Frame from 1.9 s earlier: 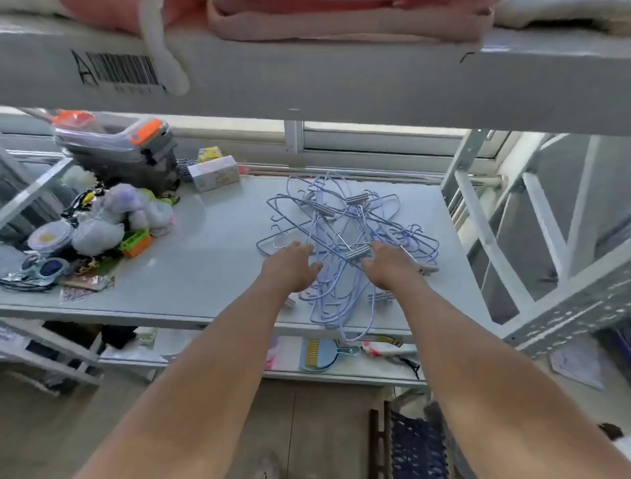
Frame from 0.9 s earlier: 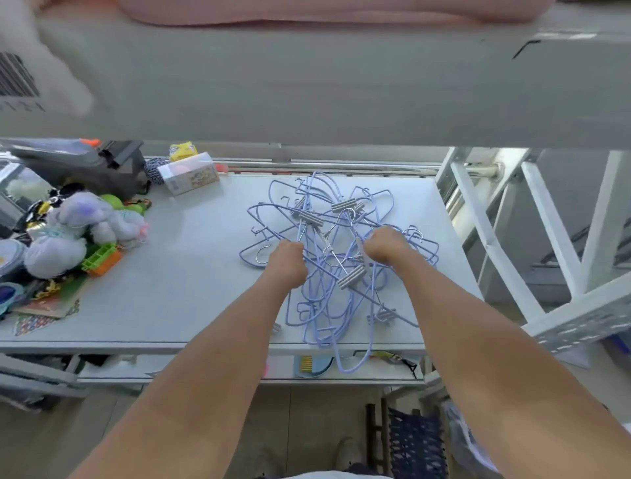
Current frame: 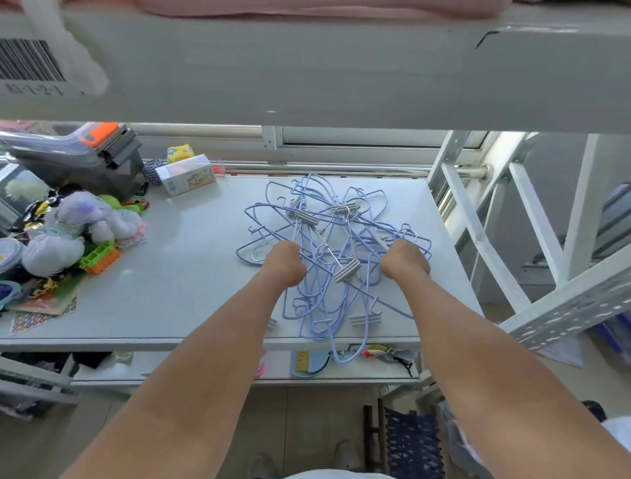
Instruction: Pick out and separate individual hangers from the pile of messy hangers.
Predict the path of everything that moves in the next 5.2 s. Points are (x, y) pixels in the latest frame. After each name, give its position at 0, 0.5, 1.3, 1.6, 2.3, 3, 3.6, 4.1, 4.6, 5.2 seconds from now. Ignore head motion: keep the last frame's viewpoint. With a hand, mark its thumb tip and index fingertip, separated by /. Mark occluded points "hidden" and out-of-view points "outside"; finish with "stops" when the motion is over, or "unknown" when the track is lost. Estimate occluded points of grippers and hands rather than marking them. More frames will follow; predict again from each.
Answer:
metal clip hanger with grey clips: (287, 267) (287, 267) (287, 267) (287, 265) (274, 258) (166, 247) (154, 254) stops
metal clip hanger with grey clips: (324, 243) (324, 243) (324, 243) (324, 243) (338, 225) (340, 229) (334, 237) (341, 251) (353, 244) (356, 242)
metal clip hanger with grey clips: (389, 242) (394, 239) (403, 247) (407, 250) stops
tangled bunch of blue hangers: (331, 253) (332, 252) (333, 254) (334, 252) (345, 239) (343, 247) (343, 248) (338, 246) stops
left hand: (296, 263)/(295, 257) (290, 258)/(295, 246) (285, 269)/(274, 266) (283, 275)/(289, 276) (268, 264)/(268, 279) (186, 256)/(154, 240) (339, 258)/(304, 257) (312, 246)/(299, 245) (308, 245)/(294, 245) (308, 239)/(298, 242)
right hand: (391, 263)/(397, 255) (406, 251)/(407, 250) (379, 242)/(390, 236) (293, 272)/(320, 259) (310, 241)/(323, 257) (322, 238)/(333, 244) (346, 257)/(355, 254) (360, 261)/(360, 261) (384, 260)/(384, 261) (380, 256)/(377, 256)

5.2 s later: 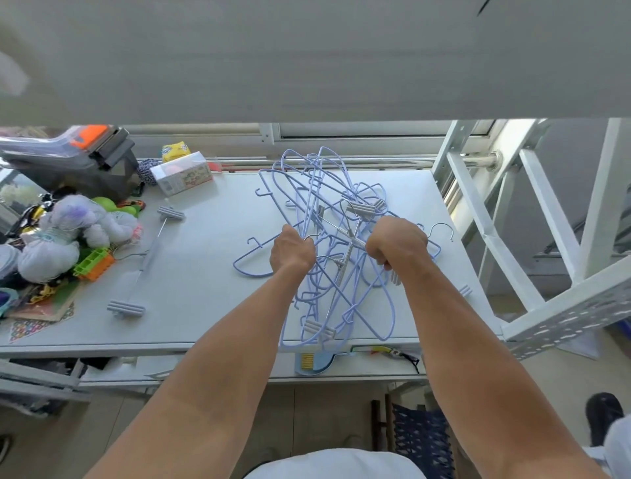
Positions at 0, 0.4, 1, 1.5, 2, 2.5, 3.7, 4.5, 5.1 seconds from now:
metal clip hanger with grey clips: (353, 241) (360, 238) (372, 235) (302, 213) (266, 210) (275, 192) (263, 193) (161, 246) (167, 248)
metal clip hanger with grey clips: (343, 264) (343, 264) (343, 264) (343, 264) (306, 242) (316, 237) (327, 242) (322, 221) (346, 225)
left hand: (305, 238)/(294, 240) (305, 235)/(294, 238) (303, 247)/(289, 249) (315, 220)/(311, 236) (277, 228)/(279, 225) (290, 212)/(290, 208) (276, 204)/(283, 203) (186, 241)/(176, 237) (338, 292)/(335, 284)
right hand: (380, 254)/(377, 254) (381, 251)/(378, 247) (410, 253)/(410, 251) (306, 249)/(305, 258) (308, 248)/(321, 246) (319, 250)/(316, 244) (326, 255)/(325, 255) (330, 233)/(328, 226) (345, 237)/(348, 230)

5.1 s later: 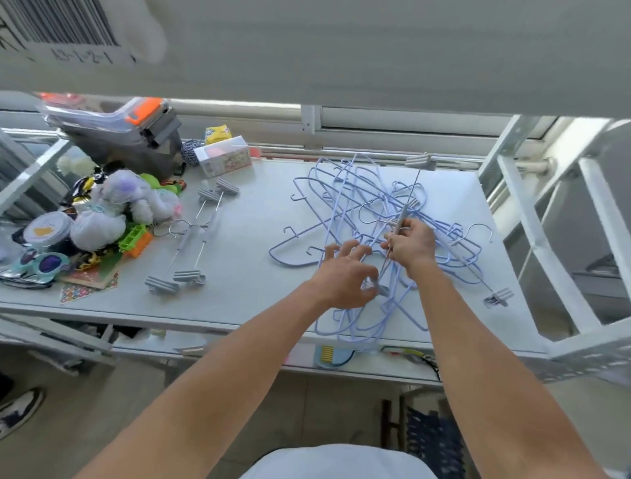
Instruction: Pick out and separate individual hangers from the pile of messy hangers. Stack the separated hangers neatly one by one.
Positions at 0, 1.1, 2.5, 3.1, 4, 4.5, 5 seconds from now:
metal clip hanger with grey clips: (399, 223) (308, 198) (200, 233) stops
metal clip hanger with grey clips: (454, 250) (454, 250) (428, 243) (428, 245) (439, 247) (437, 248) (431, 248)
tangled bunch of blue hangers: (375, 240) (379, 238) (377, 240) (380, 246) (378, 245) (379, 246) (384, 251)
left hand: (378, 290)/(374, 282) (308, 229)/(312, 230) (364, 252)/(346, 263) (371, 273)/(359, 281) (364, 264)/(350, 278) (366, 267)/(350, 282) (367, 277)/(346, 275)
right hand: (387, 236)/(391, 228) (378, 225)/(374, 231) (431, 261)/(432, 267) (427, 252)/(420, 259) (445, 253)/(442, 260) (438, 253)/(434, 260) (425, 256)/(419, 262)

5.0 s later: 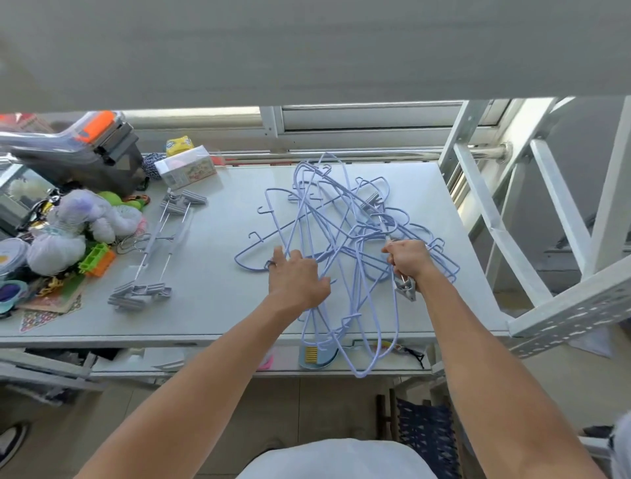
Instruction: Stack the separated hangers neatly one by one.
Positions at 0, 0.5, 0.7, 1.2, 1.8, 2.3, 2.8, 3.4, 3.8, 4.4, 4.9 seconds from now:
metal clip hanger with grey clips: (389, 239) (378, 244) (384, 243) (382, 238) (376, 244) (376, 244) (358, 249) (362, 244) (366, 243) (387, 248) (373, 241)
light blue hanger: hidden hidden hidden hidden (299, 233) (315, 237) (317, 244) (317, 248) (320, 247) (318, 248) (309, 240)
light blue hanger: hidden hidden hidden hidden (380, 250) (408, 261) (330, 247) (325, 251) stops
left hand: (329, 274)/(311, 274) (333, 274)/(325, 280) (331, 262)/(322, 276) (309, 249)/(293, 241) (278, 244)/(280, 260) (289, 252)/(279, 272) (291, 239)/(291, 275) (292, 261)/(292, 269) (294, 253)/(294, 268) (292, 257)/(293, 272) (282, 247)/(284, 265)
right hand: (386, 247)/(381, 254) (373, 257)/(371, 262) (381, 256)/(390, 264) (360, 260)/(365, 256) (399, 239)/(392, 242) (442, 257)/(438, 257) (361, 238)/(353, 237) (352, 251)/(367, 267) (367, 258)/(371, 263) (391, 260)/(380, 257) (373, 256)/(370, 257)

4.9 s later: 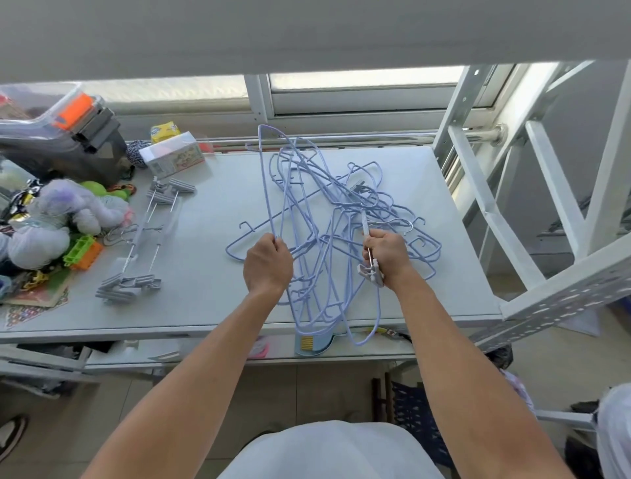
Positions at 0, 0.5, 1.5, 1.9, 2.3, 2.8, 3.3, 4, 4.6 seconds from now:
metal clip hanger with grey clips: (366, 227) (361, 227) (361, 227) (370, 214) (377, 220) (375, 227) stops
light blue hanger: (301, 227) (289, 188) (302, 225) (287, 231) (271, 232) (240, 228) (270, 206) (310, 241) (305, 242)
light blue hanger: (320, 240) (320, 240) (334, 226) (353, 212) (358, 230) (371, 228) (371, 221) (317, 243) (311, 243)
left hand: (273, 235)/(276, 254) (269, 202)/(281, 207) (275, 229)/(273, 246) (263, 230)/(257, 248) (235, 232)/(227, 247) (190, 231)/(197, 232) (243, 226)/(255, 235) (298, 267)/(282, 219) (284, 248)/(283, 251)
right hand: (366, 243)/(363, 244) (351, 218)/(353, 227) (360, 233)/(360, 245) (375, 220)/(369, 230) (381, 225)/(375, 233) (391, 230)/(385, 239) (394, 205)/(383, 214) (333, 258)/(334, 267) (356, 222)/(350, 220)

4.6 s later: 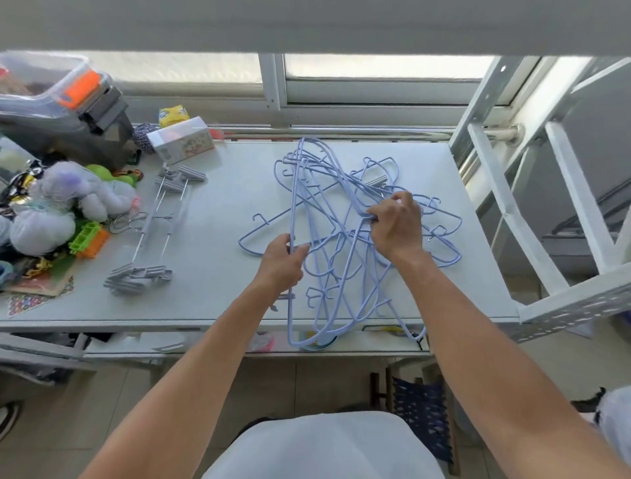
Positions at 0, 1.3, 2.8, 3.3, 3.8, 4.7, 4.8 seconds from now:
light blue hanger: (323, 237) (278, 220) (295, 239) (298, 242) (329, 245) (344, 238) (344, 237)
light blue hanger: (330, 239) (285, 223) (304, 241) (306, 244) (335, 246) (350, 239) (349, 239)
left hand: (303, 243)/(301, 246) (262, 239)/(270, 230) (278, 247)/(288, 243) (281, 248)/(291, 245) (342, 244)/(332, 249) (343, 249)/(329, 245) (344, 247)/(329, 243)
right hand: (376, 219)/(370, 216) (367, 255)/(367, 262) (410, 237)/(401, 249) (399, 247)/(408, 269) (388, 255)/(397, 283) (388, 229)/(393, 230) (388, 234)/(399, 237)

